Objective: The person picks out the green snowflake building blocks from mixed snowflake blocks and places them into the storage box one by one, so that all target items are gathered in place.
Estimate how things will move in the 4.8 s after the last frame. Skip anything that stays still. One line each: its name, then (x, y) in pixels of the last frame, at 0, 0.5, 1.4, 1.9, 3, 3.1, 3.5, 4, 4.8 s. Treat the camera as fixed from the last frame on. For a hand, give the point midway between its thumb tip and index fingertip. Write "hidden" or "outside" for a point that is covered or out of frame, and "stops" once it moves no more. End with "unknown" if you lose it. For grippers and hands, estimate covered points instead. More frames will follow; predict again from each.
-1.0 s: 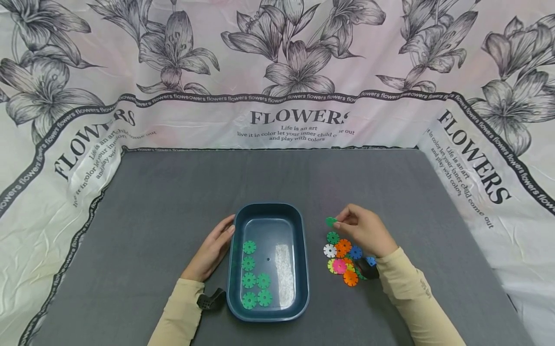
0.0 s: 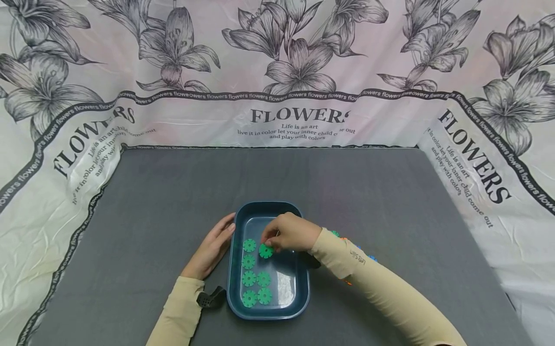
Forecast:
green snowflake block: (266, 251) (264, 263) stops
green snowflake block: (335, 234) (335, 234) (335, 234) hidden (332, 236) (333, 235) (328, 223) (297, 219) (256, 230)
right hand: (268, 244) (269, 255) (269, 249) (324, 230) (337, 236) (337, 235) (330, 221) (303, 214) (262, 224)

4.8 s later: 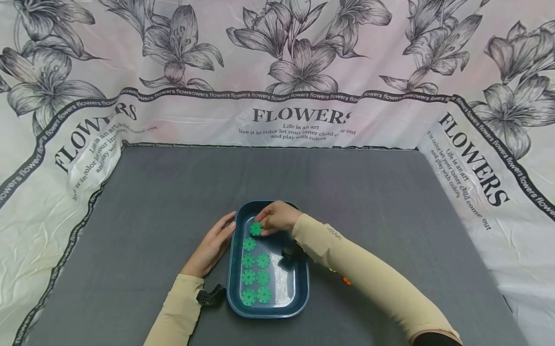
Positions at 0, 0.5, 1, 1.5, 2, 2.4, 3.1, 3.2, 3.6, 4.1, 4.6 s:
green snowflake block: (362, 272) (362, 272) (362, 272) (362, 272) (362, 272) (362, 272) (360, 266) (359, 264) (351, 249) (309, 225) (277, 229)
right hand: (262, 223) (259, 225) (259, 225) (277, 218) (346, 243) (358, 261) (362, 266) (361, 264) (354, 242) (316, 220) (282, 223)

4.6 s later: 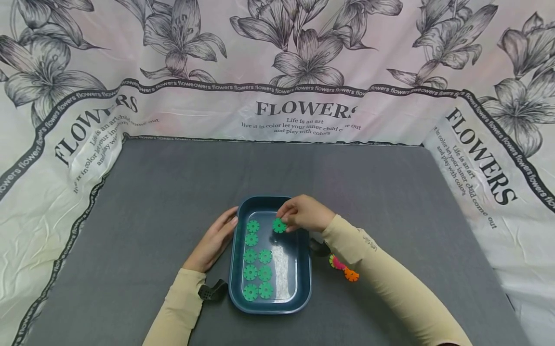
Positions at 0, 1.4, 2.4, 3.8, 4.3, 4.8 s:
green snowflake block: (280, 225) (265, 240) stops
green snowflake block: hidden hidden hidden (349, 245) (330, 225) (283, 219)
right hand: (285, 219) (271, 233) (351, 245) (355, 246) (336, 222) (291, 213)

